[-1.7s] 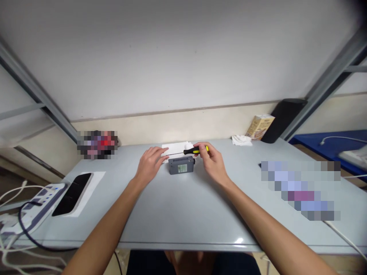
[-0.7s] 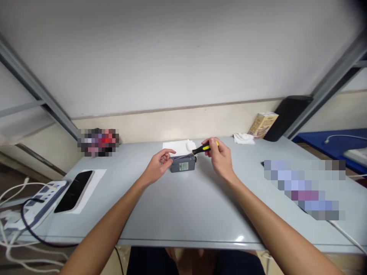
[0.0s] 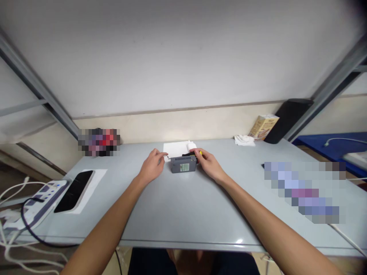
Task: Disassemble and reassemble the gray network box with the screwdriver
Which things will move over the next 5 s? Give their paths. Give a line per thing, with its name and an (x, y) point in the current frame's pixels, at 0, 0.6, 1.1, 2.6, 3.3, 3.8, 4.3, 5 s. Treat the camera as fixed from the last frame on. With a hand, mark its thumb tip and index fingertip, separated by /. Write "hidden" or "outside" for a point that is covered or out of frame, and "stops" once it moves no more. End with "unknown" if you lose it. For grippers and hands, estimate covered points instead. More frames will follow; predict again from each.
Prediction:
black and yellow screwdriver: (187, 154) (190, 153) (191, 151) (224, 144) (189, 152) (187, 154) (191, 150) (191, 150)
left hand: (163, 158)/(169, 156) (168, 157)/(170, 157) (168, 155)/(171, 156) (183, 166)/(194, 162) (168, 153)/(175, 144) (163, 159)/(169, 157) (168, 157)/(170, 156) (168, 156)/(171, 156)
right hand: (195, 150)/(189, 153) (202, 145)/(194, 149) (204, 143)/(195, 148) (238, 129)/(231, 136) (196, 150)/(193, 148) (194, 152)/(191, 151) (201, 146)/(196, 146) (203, 145)/(197, 146)

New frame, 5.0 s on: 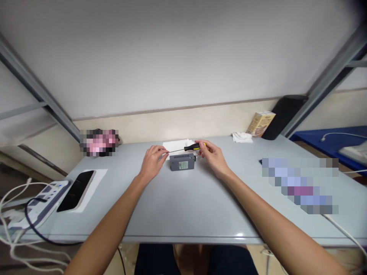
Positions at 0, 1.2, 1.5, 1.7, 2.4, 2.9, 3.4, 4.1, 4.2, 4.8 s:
black and yellow screwdriver: (189, 147) (203, 141) (203, 141) (204, 141) (213, 137) (215, 137) (207, 144) (202, 146) (204, 145) (201, 147)
gray network box body: (182, 162) (185, 168) (185, 167) (185, 169) (187, 167) stops
left hand: (167, 154)/(169, 154) (176, 162)/(177, 161) (195, 174)/(194, 158) (194, 176)/(195, 161) (194, 167)/(195, 164) (198, 161)/(185, 171) (173, 152)/(177, 155) (177, 157)/(180, 158) (177, 157)/(180, 158) (178, 158)/(181, 161)
right hand: (200, 142)/(194, 143) (216, 133)/(209, 138) (216, 132)/(209, 138) (217, 131)/(210, 137) (229, 127)/(220, 134) (232, 126)/(223, 134) (222, 129)/(214, 137) (214, 133)/(207, 140) (216, 132)/(210, 139) (212, 134)/(205, 141)

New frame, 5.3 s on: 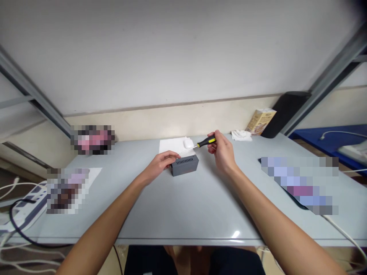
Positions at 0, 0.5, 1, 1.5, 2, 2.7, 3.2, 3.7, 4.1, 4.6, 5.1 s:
black and yellow screwdriver: (203, 143) (184, 150) (185, 148) (186, 148) (190, 145) (211, 135) (219, 138) (217, 139) (213, 138) (215, 140) (212, 140)
left hand: (176, 159)/(180, 160) (158, 146)/(161, 149) (163, 154)/(164, 154) (164, 153)/(165, 156) (166, 150)/(168, 152) (180, 155)/(179, 140) (185, 164)/(192, 156) (184, 164)/(194, 156) (184, 164)/(192, 158) (184, 164)/(192, 158) (180, 165)/(183, 155)
right hand: (216, 129)/(209, 137) (191, 145)/(187, 145) (194, 143)/(189, 144) (196, 142)/(190, 142) (202, 137)/(195, 139) (231, 121)/(217, 127) (236, 120)/(224, 130) (230, 123)/(219, 129) (229, 125)/(215, 119) (224, 124)/(220, 130) (223, 126)/(214, 135)

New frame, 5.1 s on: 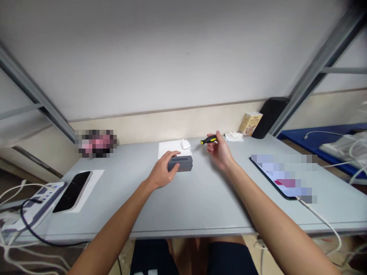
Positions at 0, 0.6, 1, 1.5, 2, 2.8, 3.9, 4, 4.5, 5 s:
black and yellow screwdriver: (206, 141) (199, 159) (199, 161) (195, 161) (185, 167) (199, 162) (203, 156) (202, 152) (199, 147) (202, 143)
left hand: (178, 164)/(181, 155) (174, 158)/(177, 161) (173, 157)/(177, 160) (171, 155)/(174, 158) (171, 155)/(174, 158) (180, 169)/(185, 168) (186, 169)/(187, 173) (181, 165)/(183, 170) (165, 151)/(167, 153) (176, 158)/(170, 159)
right hand: (216, 128)/(209, 136) (199, 146)/(199, 156) (198, 149)/(198, 158) (197, 148)/(195, 157) (185, 159)/(184, 164) (198, 150)/(199, 159) (209, 140)/(205, 149) (212, 138)/(206, 146) (208, 135)/(203, 143) (214, 132)/(208, 140)

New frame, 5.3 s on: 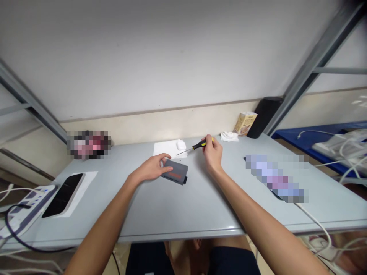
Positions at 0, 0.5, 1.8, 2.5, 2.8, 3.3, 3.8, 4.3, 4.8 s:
black and yellow screwdriver: (197, 146) (193, 153) (187, 146) (191, 147) (196, 144) (196, 141) (187, 142) (182, 146) (198, 146)
gray network box body: (174, 172) (169, 178) (170, 179) (170, 179) (170, 180) (180, 166) (184, 169) (178, 173) (174, 173)
gray box cover with red lettering: hidden hidden hidden hidden hidden hidden (184, 168) (184, 170) (204, 167)
left hand: (173, 167)/(171, 160) (171, 164)/(175, 165) (168, 157)/(168, 159) (159, 154)/(161, 152) (168, 185)/(177, 167) (184, 170)/(178, 157) (186, 179)/(185, 161) (173, 171)/(177, 161) (165, 166)/(167, 167)
right hand: (208, 133)/(202, 141) (197, 138)/(195, 148) (196, 136)/(192, 142) (200, 134)/(195, 142) (206, 133)/(201, 141) (209, 136)/(202, 141) (200, 137)/(194, 141) (193, 140)/(188, 145) (208, 134)/(202, 142)

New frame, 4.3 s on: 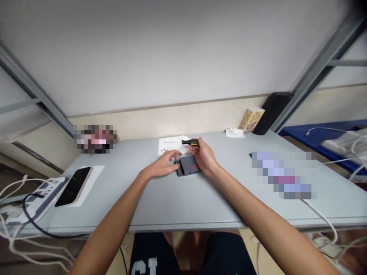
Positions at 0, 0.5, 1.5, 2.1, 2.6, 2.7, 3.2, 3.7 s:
black and yellow screwdriver: (186, 142) (203, 142) (198, 156) (196, 158) (196, 151) (196, 149) (203, 142) (203, 143)
gray box cover with red lettering: (190, 164) (211, 160) stops
left hand: (178, 166)/(182, 157) (169, 162)/(171, 163) (180, 166)/(184, 162) (183, 168)/(186, 158) (177, 166)/(179, 165) (179, 164)/(178, 166) (171, 152)/(171, 155) (175, 145)/(176, 145)
right hand: (198, 136)/(192, 141) (214, 130)/(207, 138) (201, 144)/(200, 154) (198, 147)/(197, 156) (204, 139)/(200, 146) (204, 139)/(200, 145) (214, 133)/(208, 138) (212, 134)/(207, 140)

